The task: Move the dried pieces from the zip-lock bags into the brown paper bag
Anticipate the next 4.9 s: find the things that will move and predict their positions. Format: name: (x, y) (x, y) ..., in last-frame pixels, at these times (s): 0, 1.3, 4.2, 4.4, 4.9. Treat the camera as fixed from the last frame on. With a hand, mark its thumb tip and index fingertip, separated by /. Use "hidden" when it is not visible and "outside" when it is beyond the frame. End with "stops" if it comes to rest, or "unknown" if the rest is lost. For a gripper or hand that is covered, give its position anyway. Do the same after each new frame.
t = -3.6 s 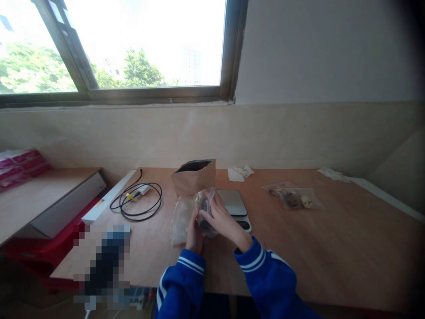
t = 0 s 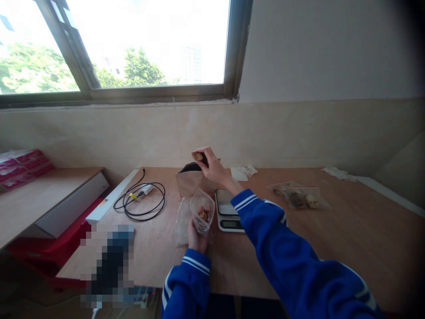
clear zip-lock bag: (203, 213) (202, 221) (210, 213) stops
right hand: (200, 161)/(195, 154) (203, 210)/(196, 216) (204, 228)/(201, 217) (205, 230)/(201, 219) (206, 235)/(202, 214)

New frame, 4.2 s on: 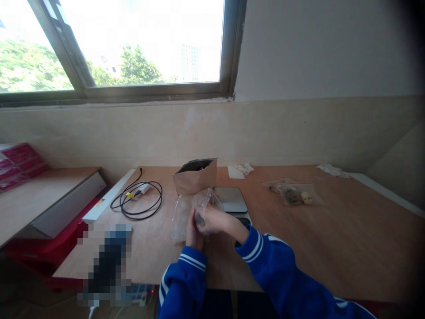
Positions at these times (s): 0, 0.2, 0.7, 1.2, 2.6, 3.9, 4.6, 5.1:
clear zip-lock bag: (207, 211) (207, 211) (209, 213) (203, 213) (199, 212) (210, 219) (214, 222) (219, 219)
dark dried pieces: (201, 218) (201, 218) (202, 217) (201, 210) (204, 165) hidden hidden hidden
left hand: (196, 210)/(203, 205) (195, 210)/(203, 206) (196, 209)/(205, 205) (193, 210)/(199, 203) (193, 210)/(196, 203) (196, 210)/(199, 206) (200, 222)/(196, 214) (198, 212)/(198, 210)
right hand: (200, 226)/(197, 215) (201, 228)/(198, 217) (202, 233)/(198, 212) (199, 219)/(196, 212) (201, 167)/(199, 162) (213, 191)/(214, 189) (219, 233)/(216, 234) (226, 233)/(221, 242)

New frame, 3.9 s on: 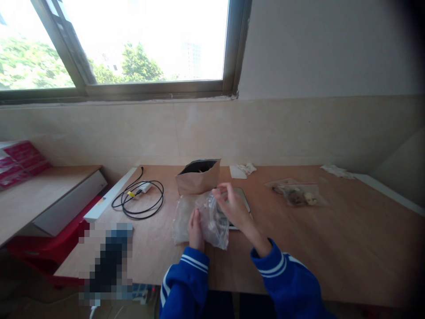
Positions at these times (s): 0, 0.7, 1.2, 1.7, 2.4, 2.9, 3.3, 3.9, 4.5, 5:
clear zip-lock bag: (213, 221) (211, 223) (212, 220) (187, 218) stops
clear zip-lock bag: (303, 195) (303, 195) (303, 195) (303, 195) (306, 194) (308, 206) (284, 248) (253, 236) (257, 248) (266, 238)
bunch of tan and dark dried slices: (296, 197) (296, 197) (296, 197) hidden hidden (291, 201) (280, 248) hidden hidden (263, 231)
pale oval dried slice: (310, 198) (310, 198) (310, 198) (310, 198) (313, 195) hidden hidden hidden hidden (273, 254)
left hand: (198, 210)/(201, 206) (203, 222)/(198, 215) (200, 213)/(200, 210) (190, 213)/(184, 205) (187, 216)/(197, 204) (224, 238)/(228, 223) (265, 248)/(261, 244) (248, 234)/(250, 240) (254, 238)/(251, 250) (232, 225)/(229, 237)
right hand: (216, 191)/(217, 190) (222, 234)/(218, 235) (229, 234)/(224, 244) (282, 200)/(290, 194) (289, 204)/(294, 202) (302, 206)/(303, 205) (295, 224)/(297, 220) (250, 242)/(249, 250) (255, 240)/(243, 248) (292, 234)/(289, 250)

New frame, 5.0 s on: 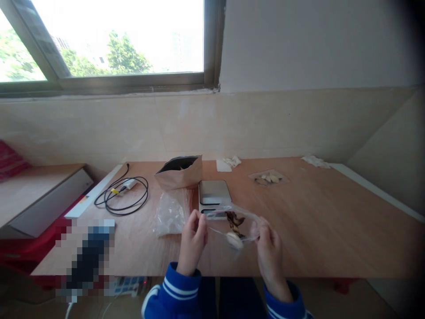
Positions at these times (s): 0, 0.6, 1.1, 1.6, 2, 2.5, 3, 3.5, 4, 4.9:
clear zip-lock bag: (232, 226) (216, 229) (184, 203) (179, 205) (177, 206) (176, 207) (176, 208) (179, 207) (178, 208) (173, 206)
bunch of tan and dark dried slices: (234, 221) (217, 220) (189, 205) (182, 198) (173, 161) (172, 154) (177, 162) (174, 161) (179, 154) hidden
pale oval dried slice: (234, 240) (214, 243) (196, 232) (183, 223) (175, 218) (174, 219) (174, 220) (177, 220) (176, 219) (177, 215)
left hand: (204, 216)/(202, 228) (211, 212)/(225, 215) (183, 199)/(187, 195) unknown
right hand: (259, 221)/(257, 236) (234, 225)/(236, 230) (185, 207)/(181, 192) (184, 200)/(182, 193) (181, 159)/(186, 153) (177, 158)/(173, 150) (174, 164)/(172, 160) (178, 158)/(180, 151) (181, 152)/(184, 145) (188, 203)/(182, 210)

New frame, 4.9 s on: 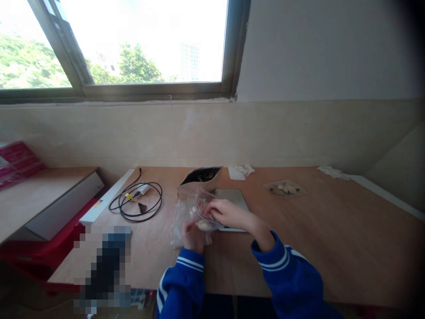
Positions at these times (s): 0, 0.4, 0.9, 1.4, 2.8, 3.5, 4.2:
brown paper bag with red label: (199, 182) (199, 182) (199, 182) (200, 190) (198, 192) (198, 191) (199, 182)
clear zip-lock bag: (199, 214) (201, 218) (199, 215) (199, 217) (200, 227) (202, 224) (194, 225)
pale oval dried slice: (205, 225) (208, 218) (214, 207) (207, 168) (210, 204) hidden hidden
left hand: (195, 219)/(201, 210) (200, 223)/(201, 214) (201, 217)/(200, 210) (201, 216)/(200, 211) (195, 215)/(201, 214) (196, 216)/(198, 215) (183, 222)/(180, 214)

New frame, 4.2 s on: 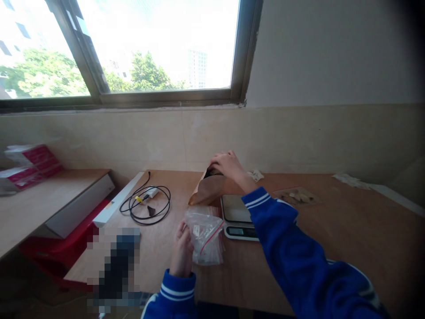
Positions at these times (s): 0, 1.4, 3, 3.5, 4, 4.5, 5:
brown paper bag with red label: (209, 187) (210, 184) (214, 183) (212, 181) (234, 212) stops
clear zip-lock bag: (204, 231) (200, 234) (222, 240) stops
clear zip-lock bag: (298, 197) (298, 197) hidden (300, 194) (297, 216) (280, 256) (275, 272)
left hand: (193, 227)/(189, 219) (190, 210)/(193, 219) (212, 178)/(214, 176) (205, 175)/(206, 161) (216, 193)/(209, 173) (264, 257)/(258, 262) (248, 243)/(247, 246)
right hand: (211, 165)/(210, 169) (206, 210)/(203, 213) unknown

